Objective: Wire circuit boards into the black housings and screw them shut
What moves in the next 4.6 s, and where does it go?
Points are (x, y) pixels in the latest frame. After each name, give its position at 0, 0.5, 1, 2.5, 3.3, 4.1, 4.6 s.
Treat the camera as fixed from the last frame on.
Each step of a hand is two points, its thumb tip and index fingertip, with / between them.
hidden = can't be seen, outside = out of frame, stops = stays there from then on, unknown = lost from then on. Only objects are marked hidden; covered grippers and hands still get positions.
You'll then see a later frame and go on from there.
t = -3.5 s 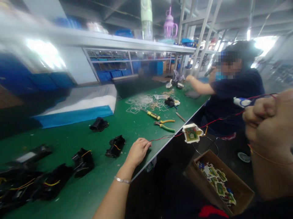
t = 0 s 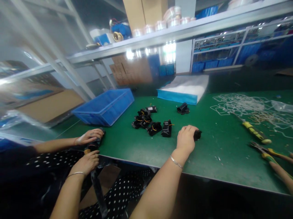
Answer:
black plastic housing: (195, 134) (199, 139) (202, 148) (198, 152) stops
yellow-green screwdriver: (250, 127) (250, 127) (252, 127) (226, 198) (227, 198) (228, 192) (235, 194)
left hand: (191, 136)/(199, 130) (198, 146)/(205, 146) (209, 160)/(204, 137) (204, 140)/(201, 145) stops

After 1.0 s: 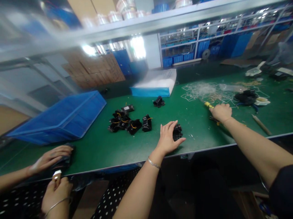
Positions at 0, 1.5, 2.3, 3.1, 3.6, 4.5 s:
yellow-green screwdriver: (209, 106) (200, 163) (199, 162) (199, 158) (202, 157) (201, 154)
left hand: (184, 140)/(178, 123) (178, 125)/(177, 130) stops
right hand: (209, 106)/(218, 108) (205, 171)/(200, 169) (206, 171)/(198, 163) (204, 169)/(199, 151) (213, 168)/(203, 154) (213, 166)/(200, 150)

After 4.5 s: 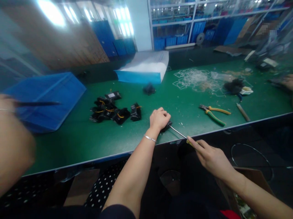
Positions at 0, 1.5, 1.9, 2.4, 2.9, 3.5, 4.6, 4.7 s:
yellow-green screwdriver: (190, 141) (189, 145) (189, 145) (192, 143) (191, 144) (195, 140) stops
right hand: (198, 151)/(189, 137) (191, 152)/(188, 139) (193, 152)/(188, 137) (198, 152)/(191, 137) (196, 150)/(190, 151) (206, 148)/(198, 138) (205, 143)/(195, 138) (204, 143)/(195, 136)

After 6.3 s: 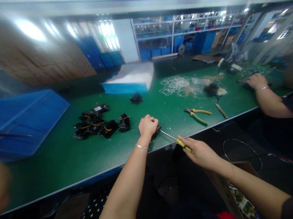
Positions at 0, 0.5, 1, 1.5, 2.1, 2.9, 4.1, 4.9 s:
yellow-green screwdriver: (181, 143) (182, 149) (179, 148) (179, 148) (180, 148) (180, 146) (183, 139) (195, 145)
left hand: (155, 120)/(155, 125) (156, 119)/(155, 125) (156, 119)/(156, 126) (156, 121)/(156, 126) (155, 119)/(155, 125) (155, 119)/(155, 125) (156, 118)/(155, 124) (149, 119)/(141, 113)
right hand: (187, 149)/(178, 136) (187, 156)/(180, 145) (182, 153)/(176, 146) (181, 153)/(177, 143) (187, 155)/(180, 143) (186, 155)/(181, 138) (188, 146)/(178, 138) (195, 151)/(194, 142)

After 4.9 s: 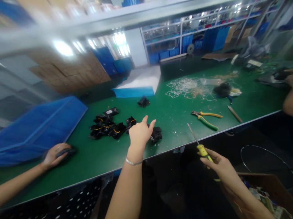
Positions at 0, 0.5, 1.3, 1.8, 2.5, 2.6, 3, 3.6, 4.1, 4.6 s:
yellow-green screwdriver: (202, 150) (180, 164) (179, 160) (178, 160) (177, 159) (178, 159) (178, 157) (182, 152) (180, 155) (182, 152)
left hand: (154, 122)/(146, 117) (155, 122)/(154, 130) (155, 123)/(155, 131) (155, 124)/(155, 131) (156, 125)/(156, 131) (156, 125)/(156, 131) (156, 125)/(156, 131) (156, 125)/(156, 130) stops
right hand: (202, 158)/(201, 147) (187, 168)/(180, 166) (186, 163)/(183, 166) (185, 162)/(181, 165) (182, 161)/(176, 159) (181, 161)/(176, 156) (182, 163)/(177, 151) (197, 157)/(187, 156) (188, 165)/(181, 151) (192, 150)/(185, 156)

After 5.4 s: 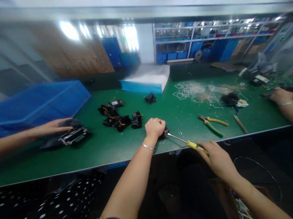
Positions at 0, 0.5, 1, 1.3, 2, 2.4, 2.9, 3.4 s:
yellow-green screwdriver: (192, 145) (192, 121) stops
left hand: (161, 121)/(160, 124) (167, 127)/(164, 119) (167, 131)/(164, 124) (167, 131)/(164, 124) (155, 124)/(158, 114) (168, 130)/(167, 125) (169, 131)/(164, 127) (169, 131)/(164, 127)
right hand: (200, 151)/(197, 146) (194, 125)/(194, 119) (177, 135)/(172, 130) (177, 132)/(174, 125) (180, 134)/(178, 127) (186, 134)/(182, 130) (183, 134)/(178, 125) (183, 134)/(179, 119)

